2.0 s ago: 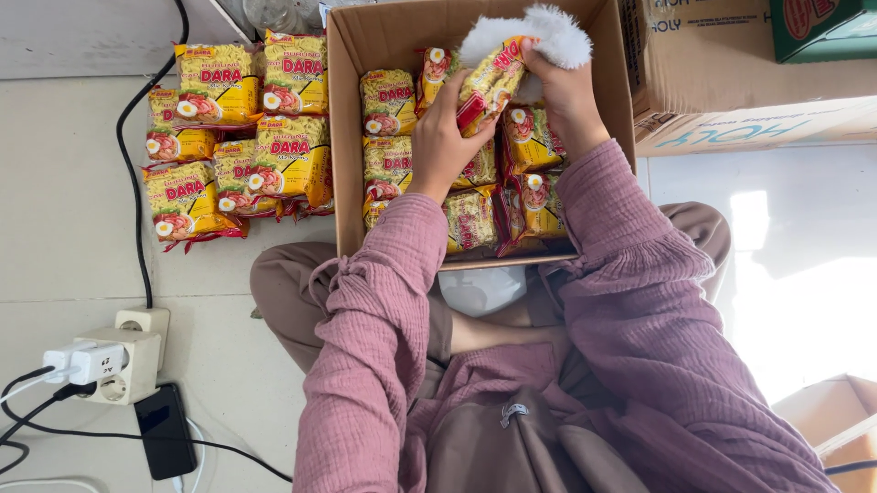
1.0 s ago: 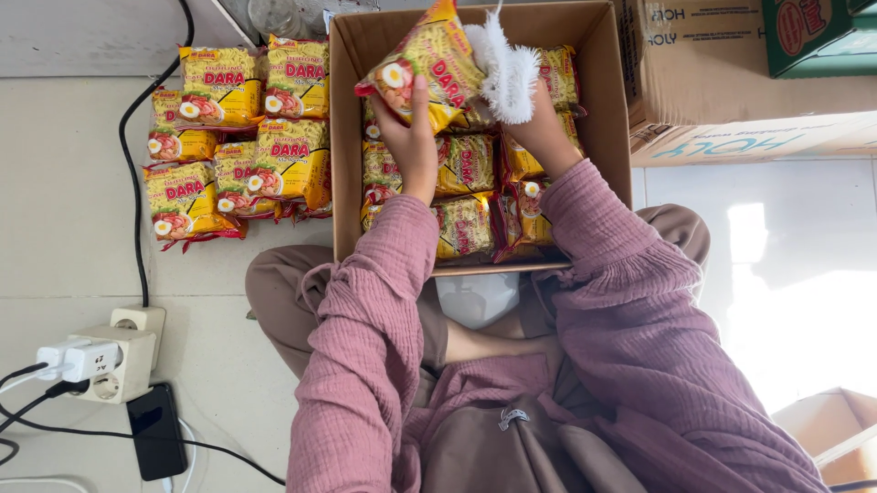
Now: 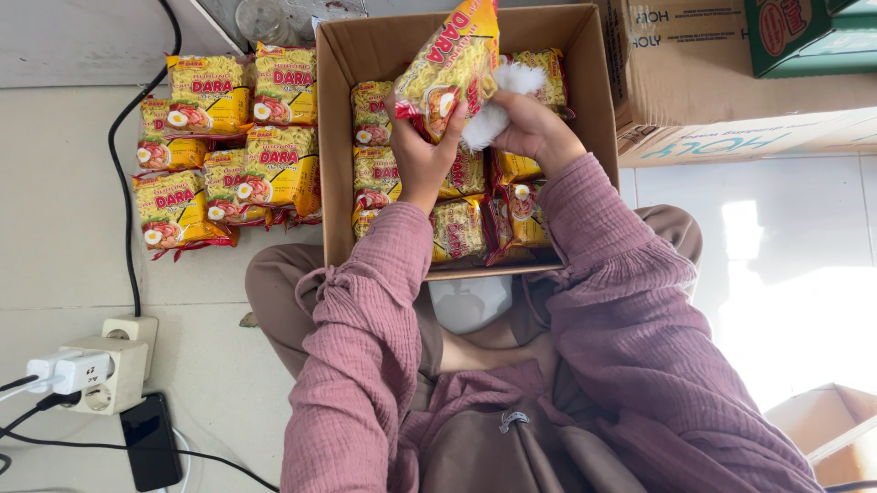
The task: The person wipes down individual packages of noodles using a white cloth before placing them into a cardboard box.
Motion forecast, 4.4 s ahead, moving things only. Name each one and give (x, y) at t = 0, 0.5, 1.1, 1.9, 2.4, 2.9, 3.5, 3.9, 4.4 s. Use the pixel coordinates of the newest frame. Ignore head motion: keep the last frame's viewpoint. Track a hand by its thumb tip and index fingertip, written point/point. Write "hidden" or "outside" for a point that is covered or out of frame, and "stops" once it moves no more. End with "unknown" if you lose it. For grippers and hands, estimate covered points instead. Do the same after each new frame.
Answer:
yellow noodle packet: (449, 66) (482, 85) (492, 93) (468, 109) (465, 98) (467, 98) (488, 104) (482, 90) (451, 78)
fluffy white cloth: (504, 93) (537, 77) (548, 50) (503, 64) (526, 55) (521, 54) (538, 48) (547, 54) (526, 53)
left hand: (462, 109)/(410, 80) (492, 136)/(454, 88) (509, 152)/(456, 79) (479, 132)/(453, 84) (472, 116)/(438, 73) (475, 122)/(446, 78) (487, 139)/(464, 92) (473, 127)/(448, 86) (453, 110)/(404, 72)
right hand: (477, 89)/(466, 88) (505, 66)/(487, 69) (527, 61)/(522, 43) (497, 70)/(498, 96) (519, 52)/(521, 84) (513, 56)/(484, 42) (515, 49)/(517, 49) (536, 35)/(497, 58) (509, 48)/(503, 32)

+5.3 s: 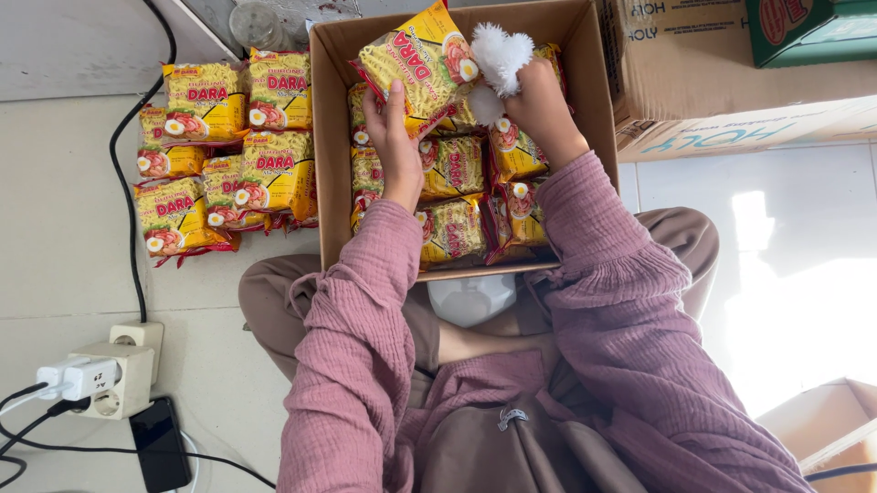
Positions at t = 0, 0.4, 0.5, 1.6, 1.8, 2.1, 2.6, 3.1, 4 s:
yellow noodle packet: (419, 66) (455, 64) (466, 64) (473, 93) (476, 92) (476, 92) (480, 92) (452, 69) (409, 69)
fluffy white cloth: (499, 60) (535, 33) (548, 28) (527, 37) (530, 34) (530, 34) (539, 36) (525, 45) (489, 62)
left hand: (395, 88)/(370, 85) (394, 91)/(413, 78) (407, 91)/(426, 75) (482, 125)/(448, 80) (483, 124)/(450, 79) (483, 124)/(450, 78) (485, 126)/(456, 80) (469, 109)/(422, 73) (427, 91)/(389, 71)
right hand: (509, 87)/(508, 92) (526, 59)/(524, 61) (537, 52)/(528, 48) (492, 50)/(492, 59) (505, 46)/(502, 49) (500, 46)/(502, 57) (501, 48)/(515, 53) (493, 53)/(480, 47) (457, 88)/(453, 59)

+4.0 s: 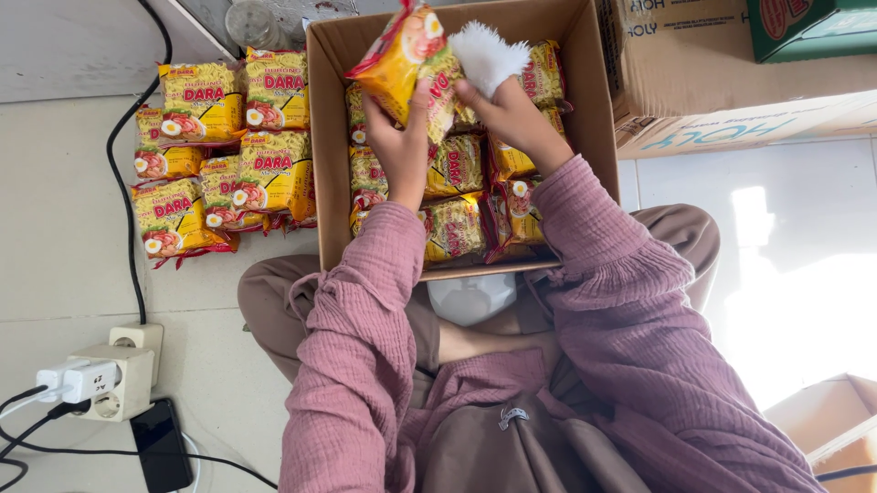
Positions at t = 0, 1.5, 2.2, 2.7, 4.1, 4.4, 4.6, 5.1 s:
yellow noodle packet: (406, 66) (462, 72) (462, 81) (466, 73) (457, 77) (462, 81) (464, 79) (466, 89)
fluffy white cloth: (486, 58) (533, 30) (554, 22) (543, 28) (533, 34) (538, 36) stops
left hand: (423, 87)/(385, 68) (428, 96)/(419, 72) (470, 110)/(425, 75) (472, 114)/(430, 72) (470, 114)/(431, 74) (472, 113)/(434, 75) (473, 116)/(436, 75) (477, 119)/(441, 79)
right hand: (454, 84)/(450, 55) (527, 74)/(527, 78) (510, 38)/(513, 45) (522, 25)/(504, 10) (497, 42)/(497, 38) (495, 49)/(501, 34) (499, 47)/(510, 25) (505, 34)/(517, 15)

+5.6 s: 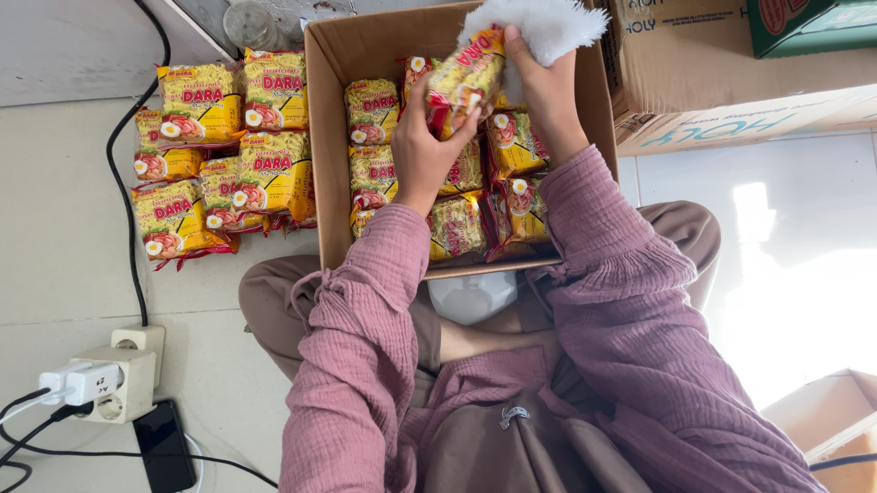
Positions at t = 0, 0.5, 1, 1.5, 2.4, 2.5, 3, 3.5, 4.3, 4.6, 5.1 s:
yellow noodle packet: (466, 82) (419, 73) (425, 76) (428, 74) (409, 78) (412, 76) (413, 77) (413, 80) (413, 72) (461, 74) (452, 83)
fluffy white cloth: (543, 26) (512, 40) (509, 39) (520, 37) (484, 61) (488, 59) (492, 56) (485, 57) (524, 41) (521, 54) (527, 37)
left hand: (474, 114)/(433, 77) (420, 86)/(390, 77) (405, 84)/(388, 70) (393, 80)/(412, 80) (379, 87)/(387, 85) (385, 85)/(379, 80) (382, 86)/(395, 85) (386, 87)/(399, 85) (406, 80)/(372, 71) (473, 111)/(432, 70) (458, 108)/(430, 85)
right hand: (507, 33)/(518, 17) (477, 58)/(489, 31) (475, 63)/(486, 31) (484, 66)/(500, 24) (452, 105)/(453, 51) (458, 91)/(461, 72) (465, 78)/(466, 58) (451, 93)/(455, 51) (505, 33)/(508, 25) (495, 45)/(483, 50) (510, 27)/(470, 36)

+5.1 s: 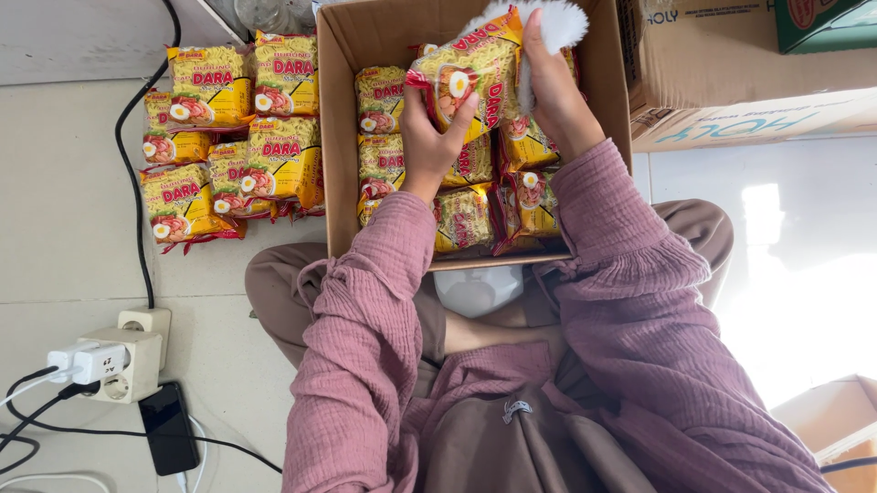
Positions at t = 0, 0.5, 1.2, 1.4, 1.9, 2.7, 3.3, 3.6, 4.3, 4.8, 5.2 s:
yellow noodle packet: (469, 74) (460, 75) (464, 71) (459, 74) (490, 99) (455, 84) (505, 108) (509, 112) (510, 105) (453, 83) (472, 78)
fluffy white cloth: (548, 27) (537, 42) (532, 44) (526, 43) (508, 35) (497, 47) (541, 34) (550, 25) (572, 27) (527, 38) (550, 29)
left hand: (473, 100)/(445, 75) (441, 84)/(425, 61) (438, 76)/(412, 65) (435, 78)/(410, 66) (478, 95)/(440, 54) (498, 111)/(416, 56) (524, 151)/(484, 72) (526, 155)/(495, 73) (525, 154)/(500, 76) (448, 119)/(420, 64) (456, 90)/(450, 42)
right hand: (531, 15)/(488, 25) (514, 25)/(467, 58) (545, 12)/(482, 28) (543, 9)/(483, 25) (546, 8)/(476, 35) (533, 20)/(444, 37) (498, 29)/(477, 50) (501, 35)/(510, 22) (528, 19)/(535, 14) (494, 33)/(479, 40) (523, 18)/(510, 9)

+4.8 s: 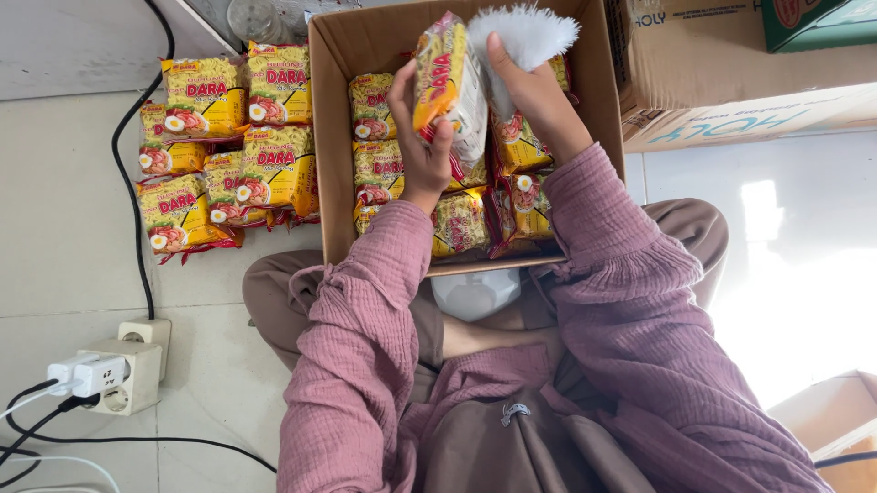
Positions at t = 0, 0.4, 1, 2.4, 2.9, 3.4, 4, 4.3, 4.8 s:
yellow noodle packet: (449, 88) (468, 82) (414, 70) (443, 68) (466, 66) (482, 74) (510, 83) (498, 78) (445, 68)
fluffy white cloth: (522, 41) (545, 32) (508, 53) (527, 49) (512, 83) (555, 43) (596, 25) (577, 25) (520, 51)
left hand: (445, 123)/(417, 69) (453, 95)/(446, 46) (371, 92)/(392, 63) (433, 91)/(427, 69) (481, 113)/(439, 54) (492, 125)/(451, 59) (511, 139)/(482, 67) (508, 135)/(471, 70) (445, 95)/(395, 53)
right hand: (489, 38)/(474, 44) (517, 22)/(505, 13) (467, 92)/(466, 71) (508, 74)/(504, 67) (509, 42)/(465, 57) (565, 8)/(516, 4) (557, 14)/(561, 27) (540, 17)/(545, 4) (491, 49)/(450, 61)

